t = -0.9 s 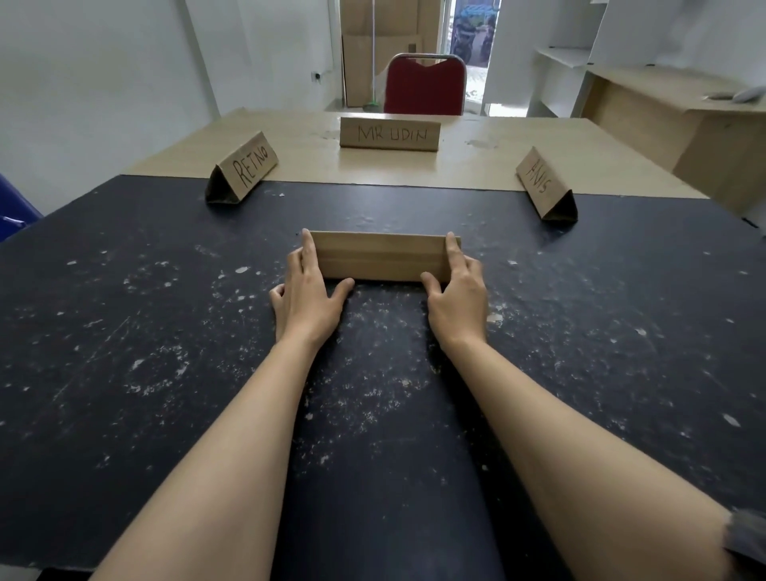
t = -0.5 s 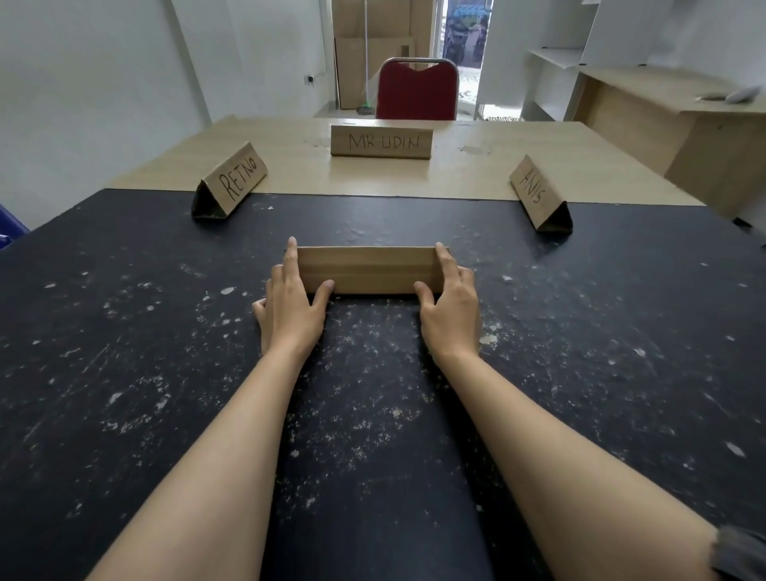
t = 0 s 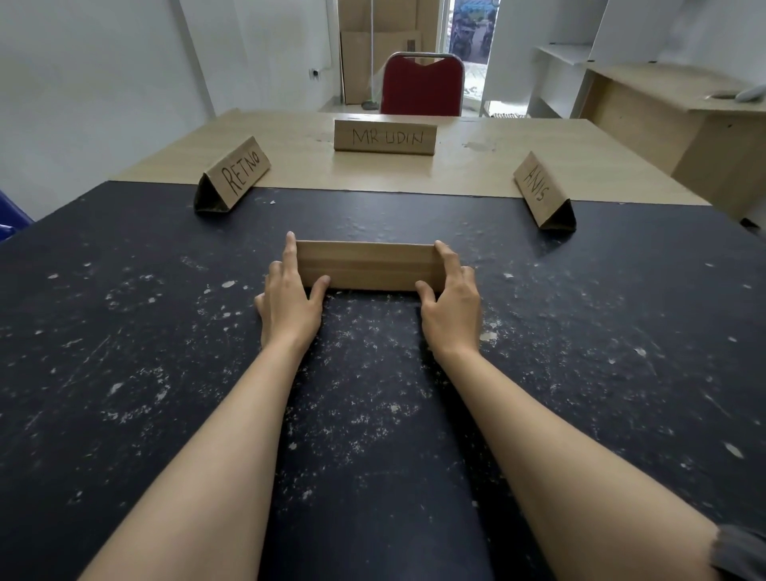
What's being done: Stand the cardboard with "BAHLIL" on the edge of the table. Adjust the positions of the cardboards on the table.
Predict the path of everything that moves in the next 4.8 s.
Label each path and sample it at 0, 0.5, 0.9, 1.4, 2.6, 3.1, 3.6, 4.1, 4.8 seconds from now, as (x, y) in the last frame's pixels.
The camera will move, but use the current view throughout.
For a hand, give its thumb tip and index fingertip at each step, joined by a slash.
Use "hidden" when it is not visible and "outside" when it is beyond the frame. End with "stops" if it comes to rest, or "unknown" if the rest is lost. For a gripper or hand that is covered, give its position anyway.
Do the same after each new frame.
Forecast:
cardboard name sign BAHLIL: (369, 266) (369, 267) (372, 269) (372, 268) (350, 283) stops
cardboard name sign RETNO: (235, 175) (235, 175) (235, 175) (235, 175) (237, 149) (241, 171) (246, 173) (249, 176) (238, 181)
left hand: (322, 270)/(284, 227) (322, 273)/(283, 227) (325, 275)/(288, 232) (338, 281)/(279, 229) (238, 158)/(209, 144) (226, 175)/(214, 161) (220, 163)/(217, 165) (222, 165)/(220, 166) (372, 134)/(365, 133)
right hand: (423, 278)/(440, 238) (423, 280)/(440, 240) (425, 283)/(441, 245) (424, 284)/(442, 241) (291, 178)/(298, 172) (247, 186)/(250, 179) (231, 203)/(245, 180) (235, 200)/(247, 176) (408, 157)/(414, 149)

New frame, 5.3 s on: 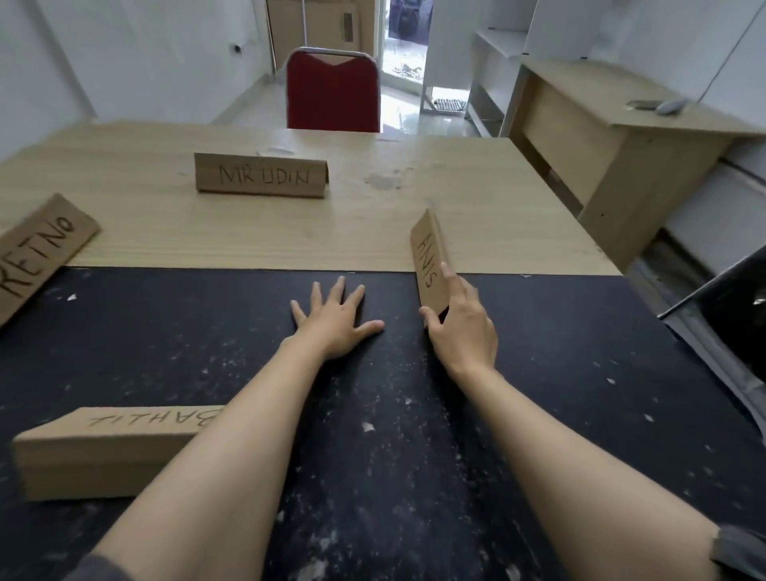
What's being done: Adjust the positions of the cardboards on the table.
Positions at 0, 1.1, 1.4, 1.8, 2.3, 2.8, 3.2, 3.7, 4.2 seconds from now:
cardboard name sign BAHLIL: (126, 452) (186, 444) (180, 442) (174, 441) (175, 452) hidden hidden hidden hidden
left hand: (384, 319)/(361, 283) (57, 374)/(42, 376) (82, 429)/(49, 418) (80, 424)/(55, 413) (119, 254)/(98, 247) (232, 206)/(184, 189) (236, 182)/(190, 169) (231, 185)/(201, 175) (226, 185)/(203, 177)
right hand: (424, 304)/(446, 259) (228, 444)/(256, 374) (220, 481)/(264, 389) (219, 474)/(262, 393) (247, 292)/(283, 268) (300, 204)/(324, 189) (309, 191)/(329, 178) (313, 193)/(339, 175) (315, 194)/(341, 178)

